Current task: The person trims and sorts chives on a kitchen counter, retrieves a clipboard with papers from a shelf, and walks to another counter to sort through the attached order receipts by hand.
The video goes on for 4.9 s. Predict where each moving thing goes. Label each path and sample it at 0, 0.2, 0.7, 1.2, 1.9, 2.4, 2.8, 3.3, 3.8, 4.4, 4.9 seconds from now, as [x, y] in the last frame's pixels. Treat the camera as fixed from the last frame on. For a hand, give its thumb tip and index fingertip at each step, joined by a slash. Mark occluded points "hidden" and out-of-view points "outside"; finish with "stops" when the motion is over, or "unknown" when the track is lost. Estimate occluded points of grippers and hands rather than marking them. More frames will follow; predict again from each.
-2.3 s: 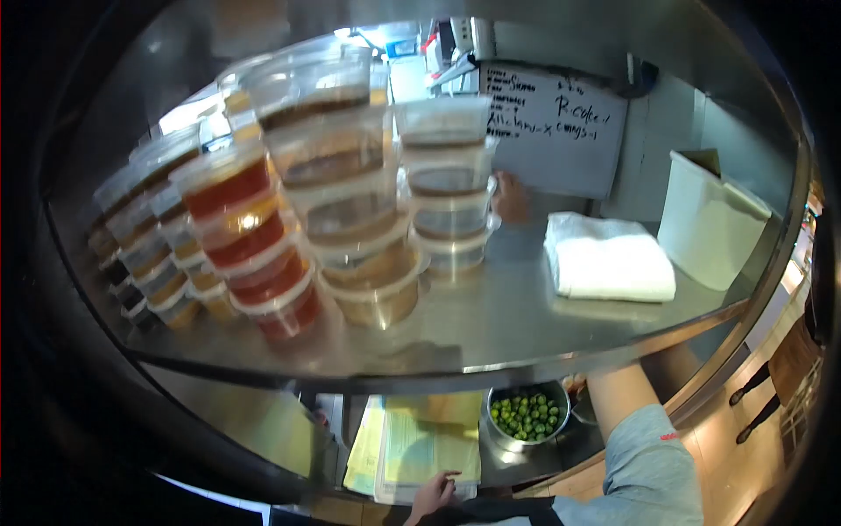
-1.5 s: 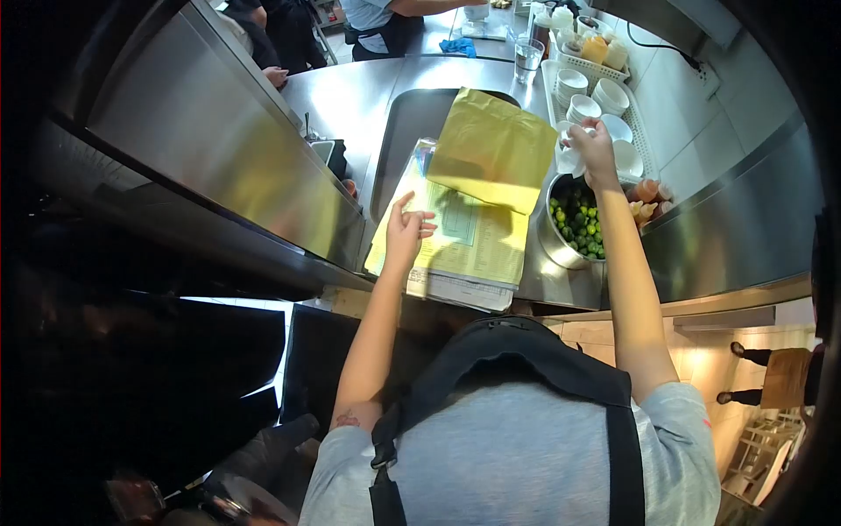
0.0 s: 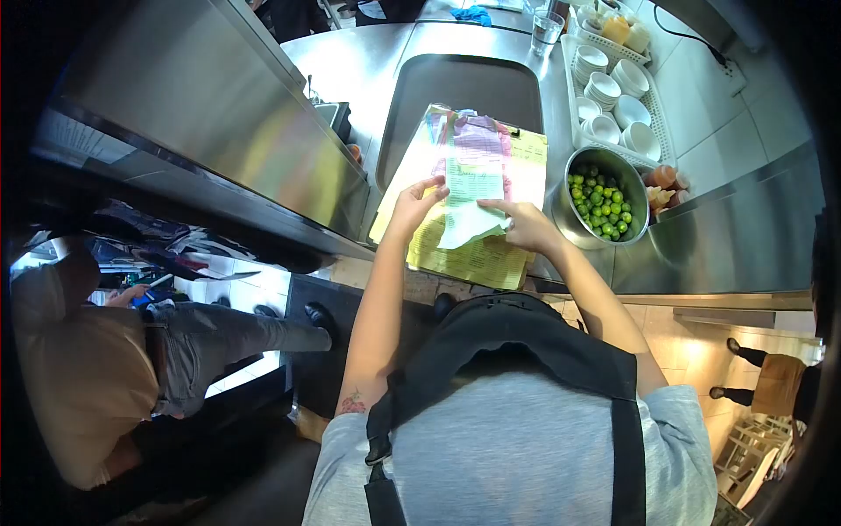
crumpled white tissue: [507, 224] [513, 228] [524, 224] [539, 209] [563, 188] [571, 191] [574, 187] [584, 143] [583, 108] [526, 46] [516, 224]
left hand: [447, 190]/[443, 181] [443, 192]/[441, 180] [426, 206]/[435, 182] [425, 199]/[411, 179] [472, 232]/[465, 219] [470, 228]/[463, 216] [466, 230]/[463, 216] [466, 229]/[467, 216] [464, 227]/[468, 220] [464, 231]/[461, 214] [446, 235]/[446, 233]
right hand: [493, 233]/[482, 204] [490, 236]/[486, 213] [499, 242]/[490, 205] [516, 182]/[518, 184] [562, 139]/[561, 143] [569, 144]/[569, 149] [575, 140]/[575, 144] [585, 93]/[585, 97] [573, 70]/[571, 71] [486, 26]/[482, 20] [496, 245]/[487, 237]

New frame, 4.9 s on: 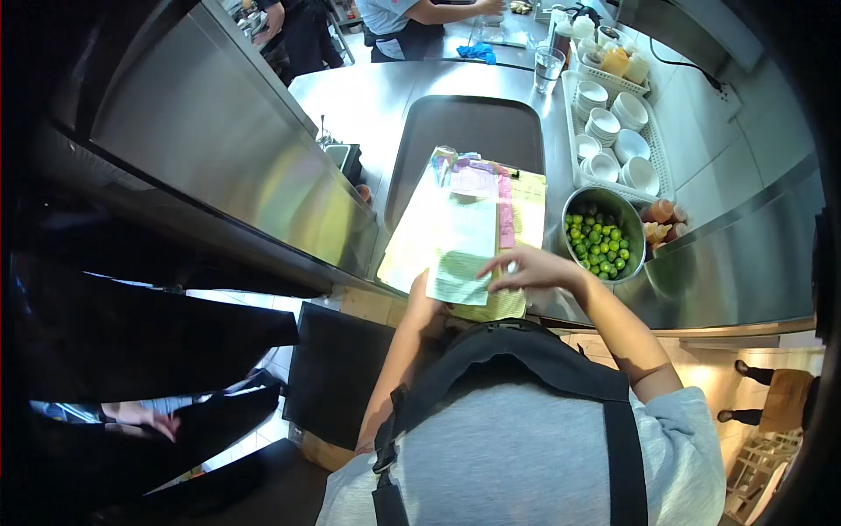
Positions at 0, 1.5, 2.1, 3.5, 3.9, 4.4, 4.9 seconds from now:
clipboard with yellow papers and colored receipts: [467, 231] [473, 231] [467, 246] [466, 262] [466, 258] [468, 241] [469, 237]
left hand: [449, 277]/[449, 274] [466, 274]/[467, 263] stops

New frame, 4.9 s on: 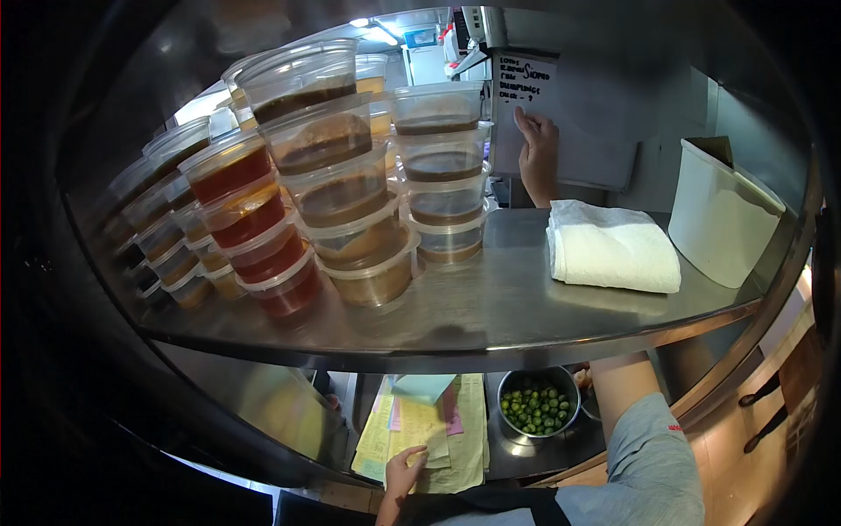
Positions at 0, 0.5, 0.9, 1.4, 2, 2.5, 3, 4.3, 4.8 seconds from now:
crumpled white tissue: [520, 117] [502, 110] [504, 186] [476, 417] [465, 442] [456, 461] [453, 450] [594, 135] [610, 150]
left hand: [424, 457]/[424, 450] [426, 458]/[423, 449] [408, 419]/[381, 392] [410, 455]/[410, 449] [405, 464]/[409, 457] [395, 412]/[360, 390] [403, 440]/[399, 423] [406, 444]/[406, 433] [402, 442]/[401, 433]
right hand: [525, 136]/[513, 110] [515, 127]/[499, 104] [534, 191]/[524, 182] [472, 397]/[466, 405] [447, 433]/[436, 427] [455, 451]/[439, 448] [452, 445]/[442, 445] [605, 125]/[602, 114] [630, 133]/[633, 127]

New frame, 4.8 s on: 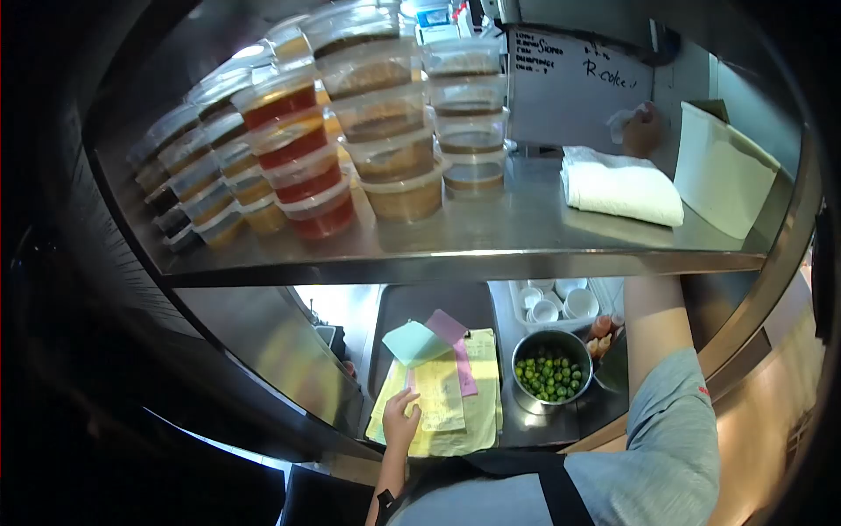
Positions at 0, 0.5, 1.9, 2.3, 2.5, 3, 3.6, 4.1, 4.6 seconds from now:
crumpled white tissue: [622, 124] [617, 102] [581, 112] [589, 109] [586, 106] [586, 119] [580, 117] [486, 384] [507, 439]
left hand: [417, 407]/[417, 397] [416, 407]/[417, 399] [415, 409]/[415, 400] [414, 408]/[414, 400] [415, 408]/[414, 400] [414, 408]/[414, 399] [412, 409]/[413, 399] [416, 411]/[406, 392] [392, 414]/[371, 405]
right hand: [641, 108]/[643, 103] [628, 88]/[632, 77] [585, 105]/[578, 95] [596, 84]/[600, 57] [595, 82]/[602, 51] [597, 89]/[596, 58] [598, 88]/[601, 81] [470, 358]/[462, 357] [482, 410]/[499, 419]

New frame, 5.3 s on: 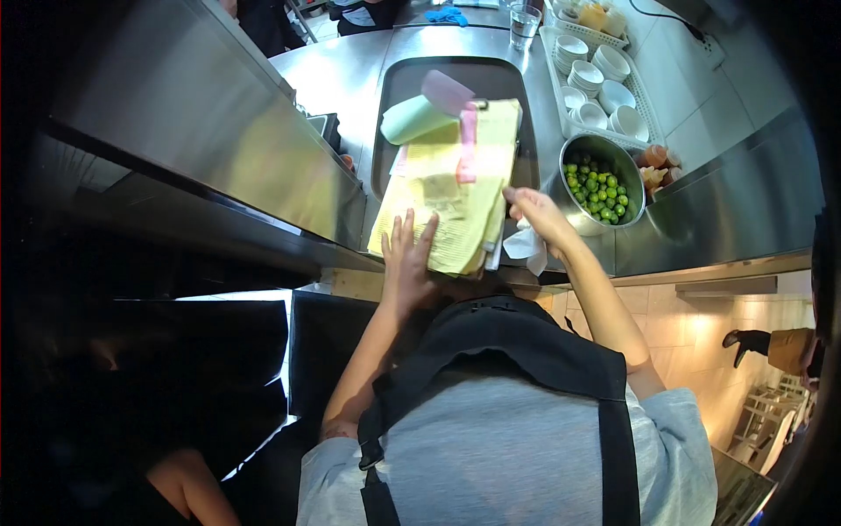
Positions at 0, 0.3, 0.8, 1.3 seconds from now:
clipboard with yellow papers and colored receipts: [449, 184] [394, 151] [376, 156] [381, 158]
crumpled white tissue: [526, 246] [483, 216] [503, 274] [438, 278]
dark brown clipboard: hidden [461, 202] [455, 197] [407, 157]
left hand: [443, 273]/[437, 215] [390, 225]/[381, 219] [384, 232]/[379, 225] [398, 264]/[386, 232]
right hand: [506, 192]/[506, 210] [454, 159]/[438, 147] [489, 239]/[502, 214] [412, 226]/[409, 172]

